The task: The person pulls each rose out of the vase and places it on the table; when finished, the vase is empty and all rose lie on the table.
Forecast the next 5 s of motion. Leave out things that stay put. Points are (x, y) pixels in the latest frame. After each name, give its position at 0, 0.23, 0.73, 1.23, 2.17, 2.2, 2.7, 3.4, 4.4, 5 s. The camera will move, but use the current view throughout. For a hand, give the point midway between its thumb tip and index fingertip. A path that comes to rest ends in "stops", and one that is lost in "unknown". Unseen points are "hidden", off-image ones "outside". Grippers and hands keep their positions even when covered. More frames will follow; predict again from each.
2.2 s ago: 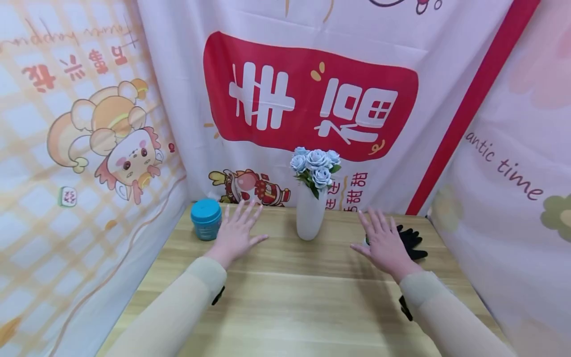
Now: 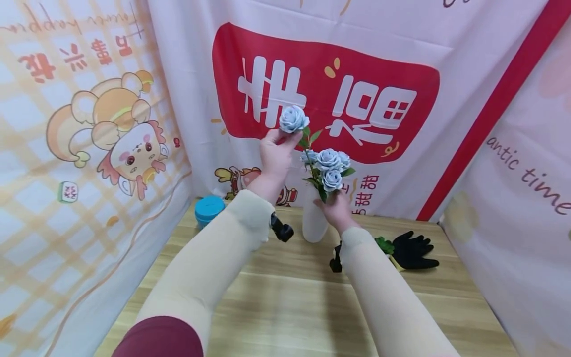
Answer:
light blue rose: (293, 119) (272, 114) (225, 180) (224, 232) (228, 238) stops
light blue rose: (328, 160) (328, 160) (328, 160) (328, 160) (328, 160) (328, 160) (328, 160) (328, 162) (316, 154) (326, 163)
left hand: (294, 129) (273, 128) (221, 194) (219, 244) (222, 234) (224, 230) (305, 192) (326, 190) (313, 163) (319, 170)

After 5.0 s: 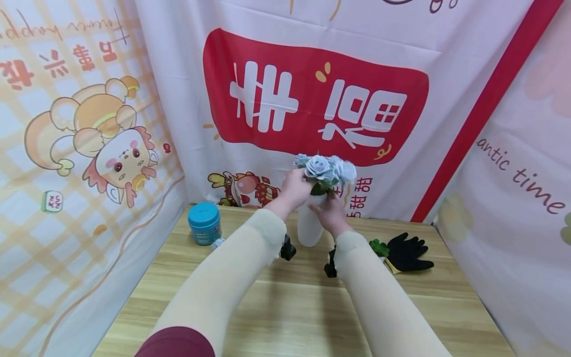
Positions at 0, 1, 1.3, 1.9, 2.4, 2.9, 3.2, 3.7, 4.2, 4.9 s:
light blue rose: (319, 167) (270, 129) (254, 169) (253, 232) (253, 243) stops
left hand: (312, 174) (273, 141) (250, 185) (246, 245) (247, 255) (247, 252) (264, 229) (312, 193) (320, 185) (320, 179)

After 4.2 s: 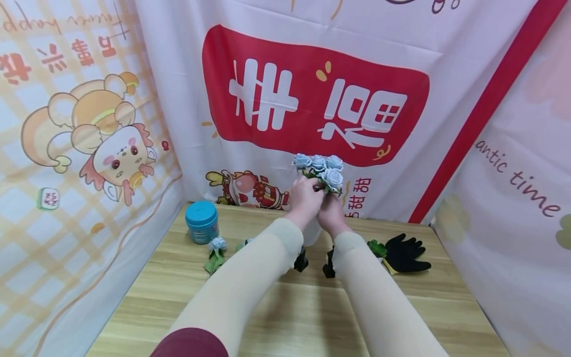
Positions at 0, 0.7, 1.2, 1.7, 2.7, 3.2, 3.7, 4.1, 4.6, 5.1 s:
light blue rose: (332, 178) (332, 177) (315, 130) (275, 115) (278, 245) (279, 252) stops
light blue rose: (302, 162) (302, 162) (302, 162) (302, 162) (302, 162) (302, 162) (302, 162) (304, 165) (306, 145) (304, 122)
left hand: (318, 185) (318, 179) (310, 141) (275, 131) (271, 253) (271, 251) (295, 179) (304, 175) (305, 154) (306, 137)

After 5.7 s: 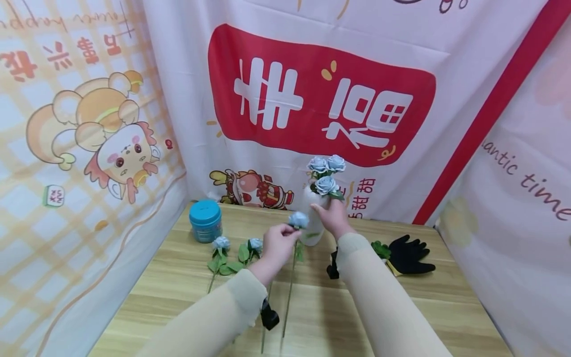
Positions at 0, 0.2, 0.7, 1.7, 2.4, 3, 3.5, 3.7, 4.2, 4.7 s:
light blue rose: (299, 220) (298, 238) (305, 254) stops
light blue rose: (327, 185) (327, 185) (327, 185) (327, 185) (327, 185) (327, 185) (325, 177) (326, 176) (323, 182) (338, 166)
left hand: (296, 231) (296, 250) (300, 263) (313, 189) (310, 192) (314, 189) stops

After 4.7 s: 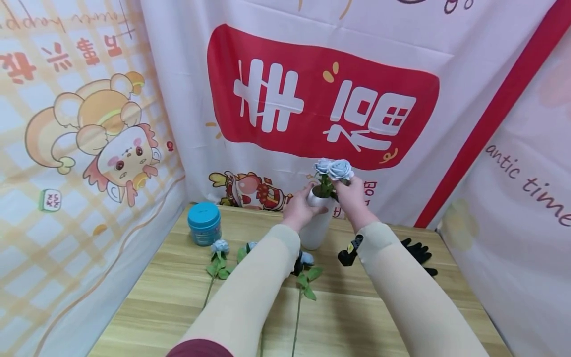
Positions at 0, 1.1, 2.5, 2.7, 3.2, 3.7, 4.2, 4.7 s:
light blue rose: (339, 171) (386, 134) (338, 262) stops
light blue rose: (342, 177) (342, 177) (342, 177) (342, 177) (342, 177) (330, 187) (335, 179) (341, 169)
right hand: (328, 171) (368, 150) (335, 273) (341, 261) (330, 194) (321, 188) (329, 179) (335, 167)

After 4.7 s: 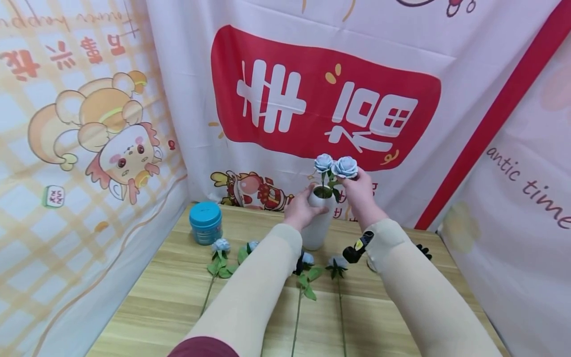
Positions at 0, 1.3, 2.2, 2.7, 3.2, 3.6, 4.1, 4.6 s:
light blue rose: (345, 168) (359, 161) (382, 195) (366, 252) (359, 259) stops
light blue rose: (323, 164) (323, 164) (323, 164) (323, 164) (323, 164) (323, 164) (316, 182) (314, 185)
right hand: (336, 168) (336, 163) (367, 208) (356, 264) (365, 272) (357, 224) (314, 191) (317, 187)

